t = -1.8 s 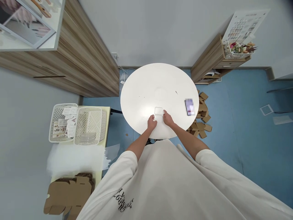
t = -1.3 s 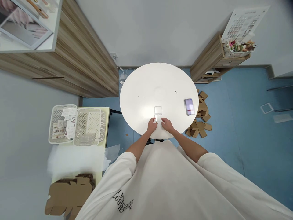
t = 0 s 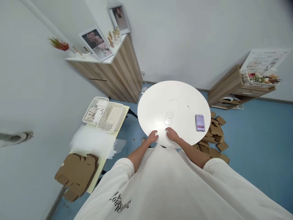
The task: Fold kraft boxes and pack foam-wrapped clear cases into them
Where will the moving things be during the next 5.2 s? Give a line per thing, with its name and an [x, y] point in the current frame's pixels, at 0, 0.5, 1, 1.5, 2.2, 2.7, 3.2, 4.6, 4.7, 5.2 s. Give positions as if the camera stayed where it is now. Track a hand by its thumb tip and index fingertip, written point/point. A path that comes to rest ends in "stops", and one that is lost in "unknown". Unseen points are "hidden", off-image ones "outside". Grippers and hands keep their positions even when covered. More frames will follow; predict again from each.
card of pink press-on nails: hidden hidden hidden hidden hidden [87, 112] [112, 102] [169, 120] stops
left hand: [158, 136]/[158, 132] [130, 126]/[131, 123] [99, 118]/[100, 115] [96, 111]/[96, 109] [95, 108]/[95, 107] [88, 112]/[89, 110] [112, 105]/[114, 103] [169, 121]/[166, 123] [169, 119]/[166, 122] [166, 119]/[165, 120]
right hand: [168, 133]/[165, 129] [137, 124]/[134, 123] [108, 117]/[106, 116] [102, 112]/[100, 111] [103, 112]/[101, 112] [96, 112]/[95, 111] [116, 107]/[119, 103] [166, 124]/[170, 114] [166, 124]/[171, 114] [167, 125]/[169, 118]

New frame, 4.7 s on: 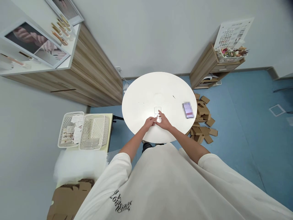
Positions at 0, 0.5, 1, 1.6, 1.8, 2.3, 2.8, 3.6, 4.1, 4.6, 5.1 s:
card of pink press-on nails: [158, 118] [158, 118] [157, 119] [158, 118] [158, 118] [158, 117] [158, 117] [151, 117] stops
left hand: [157, 117]/[155, 120] [155, 118]/[154, 119] [153, 120]/[154, 121] [156, 123]/[154, 117] [156, 123]/[154, 117] [155, 119]/[153, 114] [155, 119]/[154, 113] [154, 112]/[153, 109] [153, 107]/[153, 108] [152, 114]/[153, 114] [153, 124]/[155, 118]
right hand: [156, 123]/[158, 111] [157, 123]/[158, 115] [160, 122]/[160, 119] [163, 119]/[162, 118] [162, 119]/[162, 118] [163, 116]/[162, 114] [160, 119]/[162, 115] [161, 111]/[162, 108] [161, 107]/[160, 108] [161, 113]/[159, 114] [158, 124]/[158, 118]

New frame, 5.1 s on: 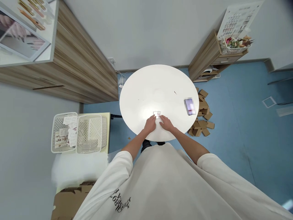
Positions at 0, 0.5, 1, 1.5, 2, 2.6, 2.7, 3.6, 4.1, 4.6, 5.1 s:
clear hinged plastic case: [157, 115] [157, 115] [150, 116] [146, 117] stops
left hand: [154, 123]/[157, 117] [154, 127]/[157, 119] [146, 128]/[150, 119] [142, 132]/[145, 120] [141, 139]/[143, 128] [143, 163]/[140, 153] [139, 166]/[136, 156] [95, 184]/[94, 175] [93, 180]/[93, 170] [91, 182]/[92, 171] [90, 183]/[92, 172]
right hand: [160, 122]/[160, 116] [161, 125]/[159, 117] [153, 128]/[152, 118] [149, 132]/[151, 120] [154, 138]/[156, 128] [151, 154]/[148, 147] [147, 157]/[144, 150] [114, 185]/[113, 177] [104, 180]/[105, 173] [103, 175]/[104, 167] [96, 177]/[94, 174]

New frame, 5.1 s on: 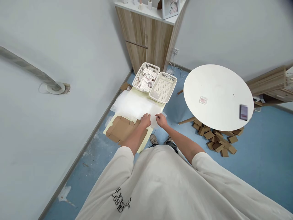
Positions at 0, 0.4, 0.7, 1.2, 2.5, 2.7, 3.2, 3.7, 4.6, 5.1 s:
clear hinged plastic case: [203, 100] [203, 100] [203, 100] [203, 100] [203, 100] [203, 100] [203, 100] [204, 100] [218, 106] [217, 109]
card of pink press-on nails: [203, 100] [203, 100] [203, 100] [203, 100] hidden hidden hidden hidden [219, 106] [217, 109]
white foam sheet: [141, 112] [144, 110] [165, 106] [194, 111] [205, 100] [210, 100] stops
left hand: [148, 121]/[150, 115] [154, 117]/[155, 111] [170, 118]/[172, 112] [193, 114]/[195, 108] [210, 97]/[210, 93] [214, 97]/[216, 92] [212, 95]/[214, 91] [205, 101]/[208, 98] [218, 109]/[220, 102] [217, 112]/[220, 107]
right hand: [157, 118]/[155, 116] [166, 115]/[162, 110] [190, 111]/[188, 105] [222, 109]/[220, 104] [221, 116]/[218, 111] [221, 116]/[218, 112] [215, 113]/[215, 107] [210, 109]/[217, 104] [220, 116]/[218, 111] [223, 120]/[220, 116]

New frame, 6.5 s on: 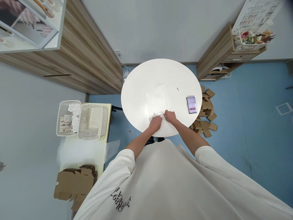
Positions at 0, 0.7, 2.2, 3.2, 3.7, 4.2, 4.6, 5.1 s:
white foam sheet: [157, 105] [158, 104] [160, 105] [160, 107] [157, 111] [159, 110] [159, 112] [157, 114]
left hand: [158, 123]/[162, 120] [157, 122]/[160, 118] [157, 119]/[160, 112] [157, 124]/[160, 115] [157, 123]/[157, 122] [157, 118]/[157, 113] [157, 120]/[157, 113] [157, 119]/[162, 114]
right hand: [165, 114]/[166, 115] [166, 122]/[163, 116] [162, 116]/[162, 115] [163, 123]/[161, 116] [162, 122]/[161, 118] [168, 120]/[170, 114] [167, 117]/[170, 114] [166, 117]/[168, 115]

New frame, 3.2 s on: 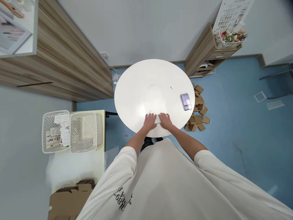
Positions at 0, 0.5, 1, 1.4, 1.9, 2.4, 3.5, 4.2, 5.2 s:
white foam sheet: [156, 108] [154, 112] [156, 110] [155, 112] [154, 114] [151, 110] [148, 109] [153, 108] [154, 112]
left hand: [156, 124]/[157, 115] [156, 123]/[156, 122] [155, 118]/[154, 114] [155, 120]/[154, 113] [155, 120]/[159, 114] [154, 119]/[156, 111] [149, 119]/[145, 118] [153, 118]/[154, 115] [153, 125]/[156, 117]
right hand: [161, 123]/[159, 116] [160, 122]/[159, 118] [166, 119]/[167, 113] [165, 116]/[167, 113] [163, 116]/[165, 114] [158, 119]/[157, 115] [157, 119]/[154, 116] [160, 120]/[156, 113] [160, 124]/[156, 120]

